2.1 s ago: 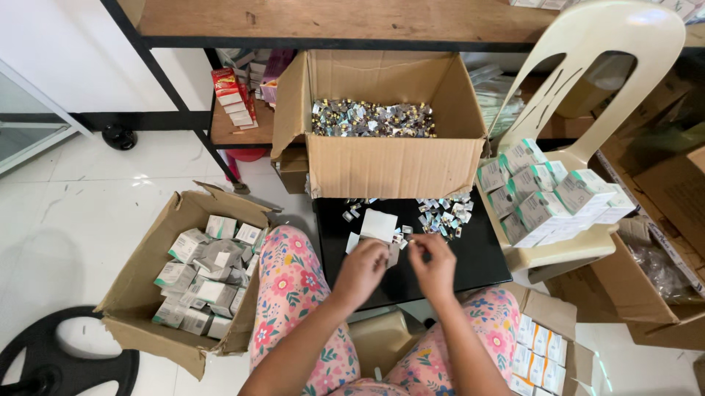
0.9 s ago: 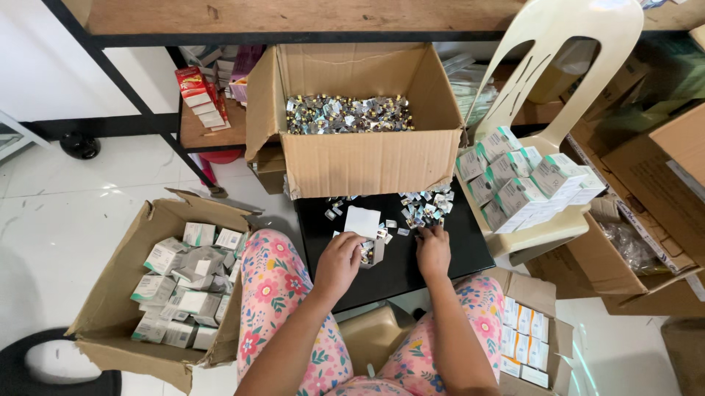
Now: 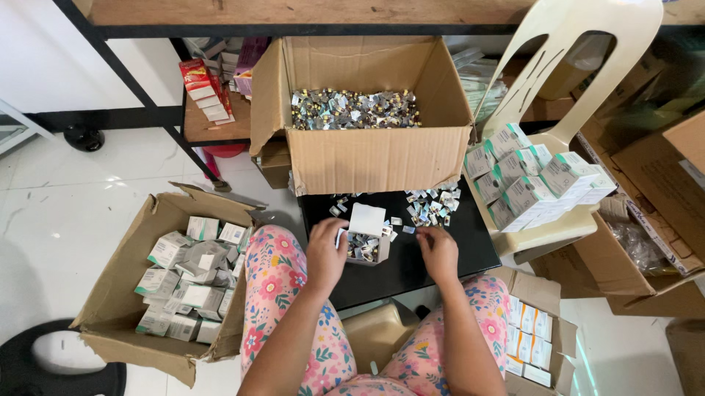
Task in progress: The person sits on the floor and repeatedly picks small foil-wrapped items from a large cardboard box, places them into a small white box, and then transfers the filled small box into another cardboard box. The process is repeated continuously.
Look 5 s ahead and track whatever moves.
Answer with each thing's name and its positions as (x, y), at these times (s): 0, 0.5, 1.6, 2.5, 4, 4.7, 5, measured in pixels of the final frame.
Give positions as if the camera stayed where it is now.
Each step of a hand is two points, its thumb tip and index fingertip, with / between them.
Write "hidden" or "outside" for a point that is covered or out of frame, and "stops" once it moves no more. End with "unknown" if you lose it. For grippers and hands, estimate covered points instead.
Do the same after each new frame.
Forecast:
small white and green box: (366, 241) (369, 247) (375, 245) (374, 245) (380, 249) (402, 244) (587, 123)
small foil-wrapped item: (409, 230) (393, 239) (401, 229) hidden hidden hidden hidden
left hand: (344, 233)/(343, 223) (350, 243)/(342, 247) (360, 235)/(355, 225) (365, 248)/(358, 235) (371, 267)/(367, 237) (374, 262)/(376, 227) (382, 254)/(380, 226)
right hand: (420, 235)/(420, 231) (390, 246)/(391, 245) (404, 234)/(405, 225) (383, 251)/(388, 235) (378, 268)/(372, 257) (404, 263)/(395, 243) (559, 148)/(581, 124)

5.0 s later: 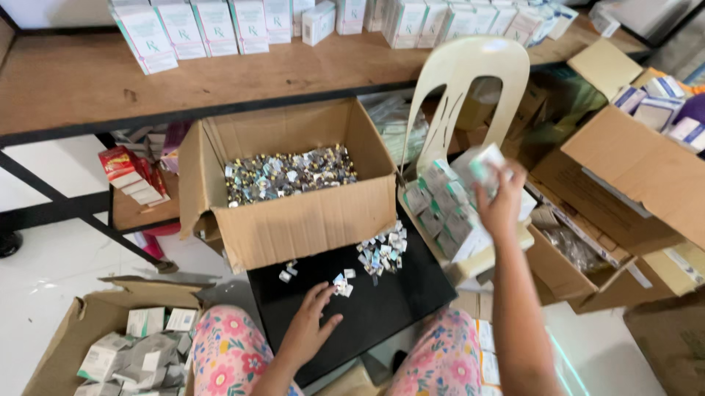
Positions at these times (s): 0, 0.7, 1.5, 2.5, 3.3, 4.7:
small white and green box: (485, 168) hidden hidden hidden (472, 179) (472, 179)
small white and green box: hidden hidden outside outside (304, 313) (337, 345)
left hand: (340, 317)/(334, 288) (335, 311)/(331, 292) outside outside (293, 330)/(280, 311) (331, 357)/(322, 323)
right hand: (477, 186)/(488, 164) (447, 179)/(458, 166) (149, 360)/(144, 341) (98, 387)/(89, 375) (326, 332)/(313, 315) (336, 340)/(342, 334)

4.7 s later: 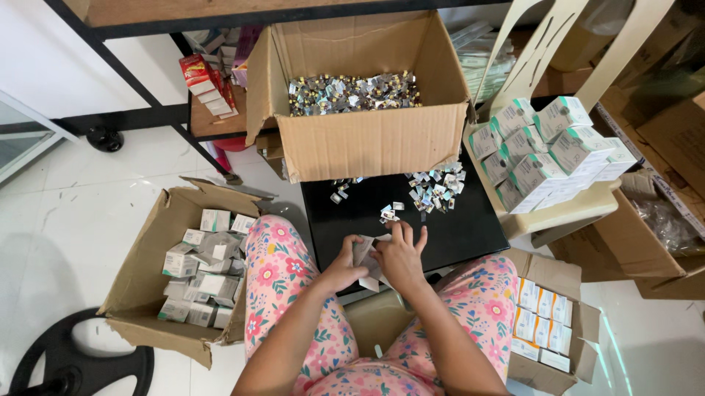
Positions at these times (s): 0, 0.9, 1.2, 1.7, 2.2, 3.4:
small white and green box: (371, 262) (368, 250) (382, 242) stops
handful of foil-wrapped items: hidden hidden hidden hidden (337, 122) (459, 128)
left hand: (365, 271)/(360, 241) (370, 257)/(356, 245) (376, 192)/(359, 168) (353, 105)/(348, 115) (358, 111)/(350, 127) (356, 151)/(348, 136)
right hand: (371, 255)/(378, 251) (370, 245)/(376, 236) (399, 205)/(404, 193) (360, 92)/(356, 64) (337, 139)/(336, 111) (451, 120)/(448, 110)

